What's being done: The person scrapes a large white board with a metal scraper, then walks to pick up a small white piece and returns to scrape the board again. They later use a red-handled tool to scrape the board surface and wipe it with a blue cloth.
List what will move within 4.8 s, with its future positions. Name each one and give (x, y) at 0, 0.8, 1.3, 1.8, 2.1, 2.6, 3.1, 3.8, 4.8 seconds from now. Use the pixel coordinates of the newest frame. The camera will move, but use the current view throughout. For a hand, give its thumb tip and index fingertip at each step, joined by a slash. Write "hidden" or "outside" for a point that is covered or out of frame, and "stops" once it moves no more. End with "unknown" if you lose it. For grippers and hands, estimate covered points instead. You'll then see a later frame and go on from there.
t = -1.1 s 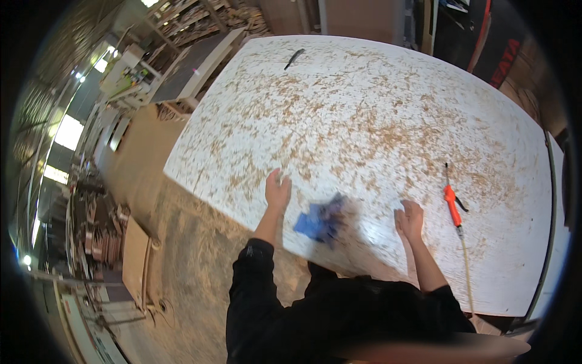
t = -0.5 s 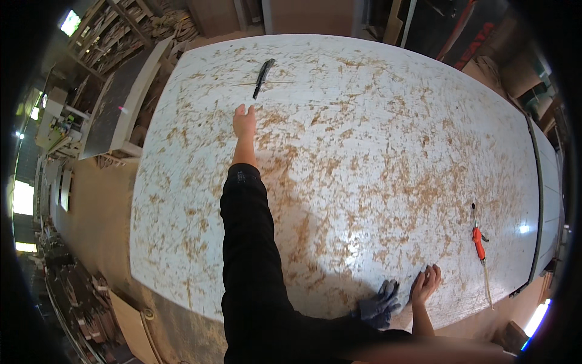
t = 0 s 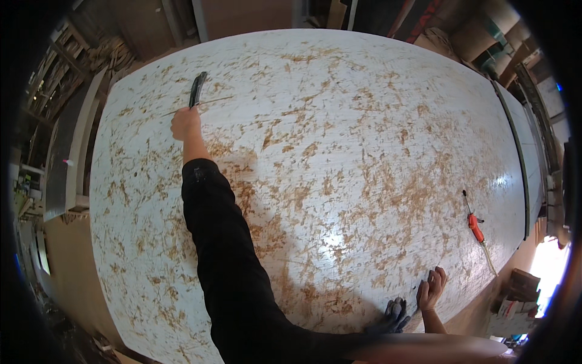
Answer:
black and silver utility knife (scraper): (195, 91) (413, 332) (474, 346) (484, 353) (495, 339) (508, 315) (522, 268) (528, 245) (523, 159)
left hand: (195, 106)/(187, 109) (377, 304)/(372, 295) (475, 325)/(483, 307) (487, 331)/(489, 327) (496, 319)/(498, 317) (511, 278)/(514, 274) (506, 260)/(508, 253) (503, 220)/(504, 211) (505, 195)/(502, 191)
right hand: (425, 283)/(431, 274) (403, 324)/(404, 310) (455, 344)/(452, 340) (466, 353)/(464, 349) (477, 340)/(475, 338) (494, 317)/(491, 316) (512, 271)/(515, 266) (521, 250)/(522, 245) (518, 164)/(518, 160)

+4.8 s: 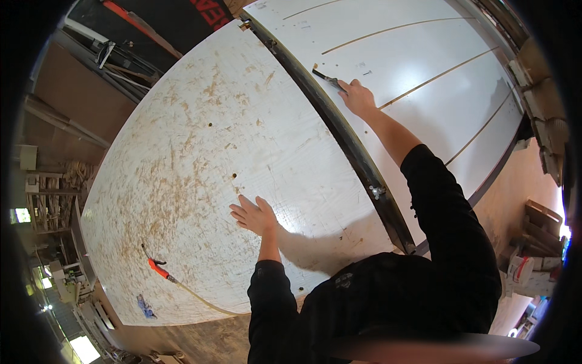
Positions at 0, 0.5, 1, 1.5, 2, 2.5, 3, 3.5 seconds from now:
black and silver utility knife (scraper): (333, 82) (324, 77) (328, 79) (330, 80) (327, 78) (325, 72) (326, 71) (328, 80)
right hand: (340, 94)/(339, 84) (330, 85)/(331, 77) (331, 91)/(332, 81) (338, 90)/(337, 80) (332, 87)/(333, 77) (329, 80)/(331, 73) (331, 79)/(334, 70) (333, 89)/(334, 80)

